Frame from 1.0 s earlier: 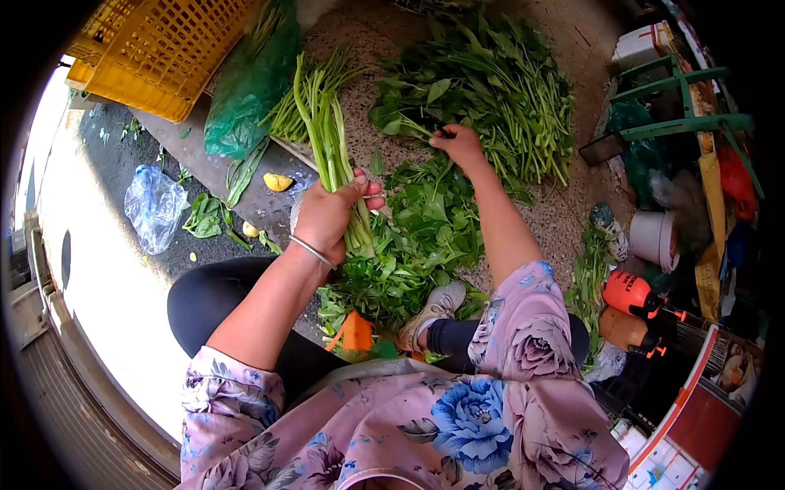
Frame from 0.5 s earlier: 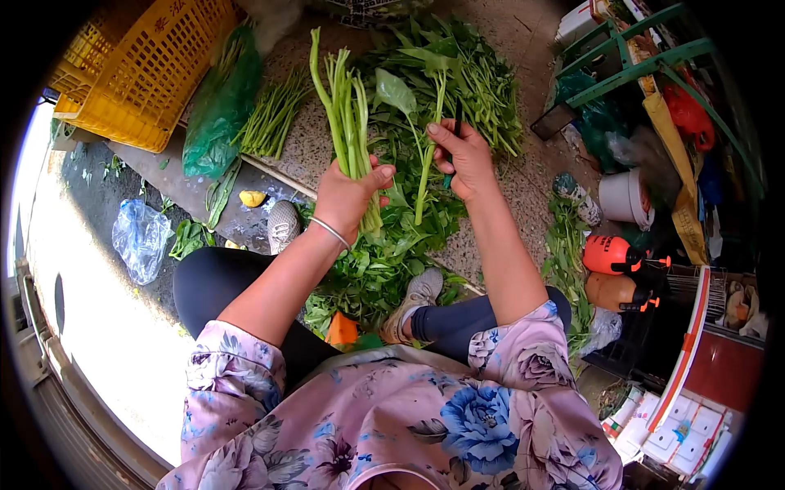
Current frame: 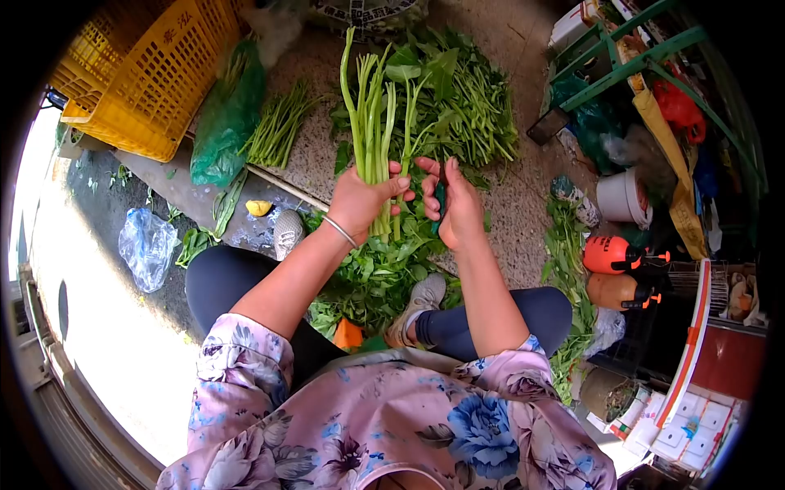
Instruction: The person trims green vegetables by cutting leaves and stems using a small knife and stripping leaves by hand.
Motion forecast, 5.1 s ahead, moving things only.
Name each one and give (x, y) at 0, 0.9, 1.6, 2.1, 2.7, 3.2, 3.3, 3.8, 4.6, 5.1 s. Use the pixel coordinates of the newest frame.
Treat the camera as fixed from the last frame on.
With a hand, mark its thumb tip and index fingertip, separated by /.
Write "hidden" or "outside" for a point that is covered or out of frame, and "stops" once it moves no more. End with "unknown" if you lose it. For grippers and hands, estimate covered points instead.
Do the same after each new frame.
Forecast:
bunch of trimmed green stems: (372, 137) (373, 175) (318, 167) (319, 154) (338, 161) (352, 158) (353, 159) (362, 150) (340, 146) (354, 153)
small green-handled knife: (439, 198) (435, 208) hidden hidden (480, 227) (446, 228) (431, 232) (414, 227) (420, 242) (431, 202)
leafy water spinach stalk: (406, 145) (402, 192) hidden hidden hidden hidden hidden hidden hidden hidden
leafy water spinach stalk: hidden hidden hidden hidden (448, 152) (403, 165) (395, 172) (394, 188) (374, 186) (383, 191)
left hand: (404, 180)/(394, 171) (376, 223)/(371, 214) (340, 192)/(336, 187) (344, 176)/(346, 173) (363, 174)/(366, 177) (390, 169)/(385, 167) (393, 173)/(383, 169) (397, 185)/(392, 177) (381, 178)/(375, 167) (386, 198)/(379, 181)
right hand: (455, 158)/(423, 162) (441, 187)/(418, 180) (445, 203)/(454, 196) (442, 159)/(452, 156) (471, 214)/(466, 215) (432, 231)/(439, 225) (423, 235)/(429, 226) (416, 188)/(391, 191) (405, 243)/(419, 231) (436, 179)/(435, 165)

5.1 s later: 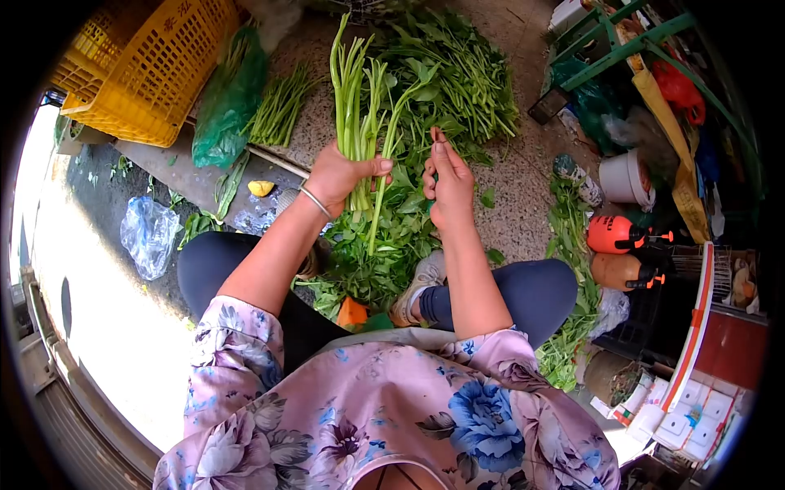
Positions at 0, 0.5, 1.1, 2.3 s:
bunch of trimmed green stems: (357, 120) (365, 135) (384, 143) (306, 130)
small green-handled knife: (434, 169) (449, 166) hidden (376, 213)
leafy water spinach stalk: (386, 157) (389, 173) (382, 187) hidden
left hand: (390, 164)/(383, 148) (390, 180)/(385, 164) (379, 195)/(375, 177) (336, 121)/(343, 124)
right hand: (439, 146)/(438, 134) (442, 121)/(431, 127) (442, 143)/(439, 146) (392, 177)/(371, 172)

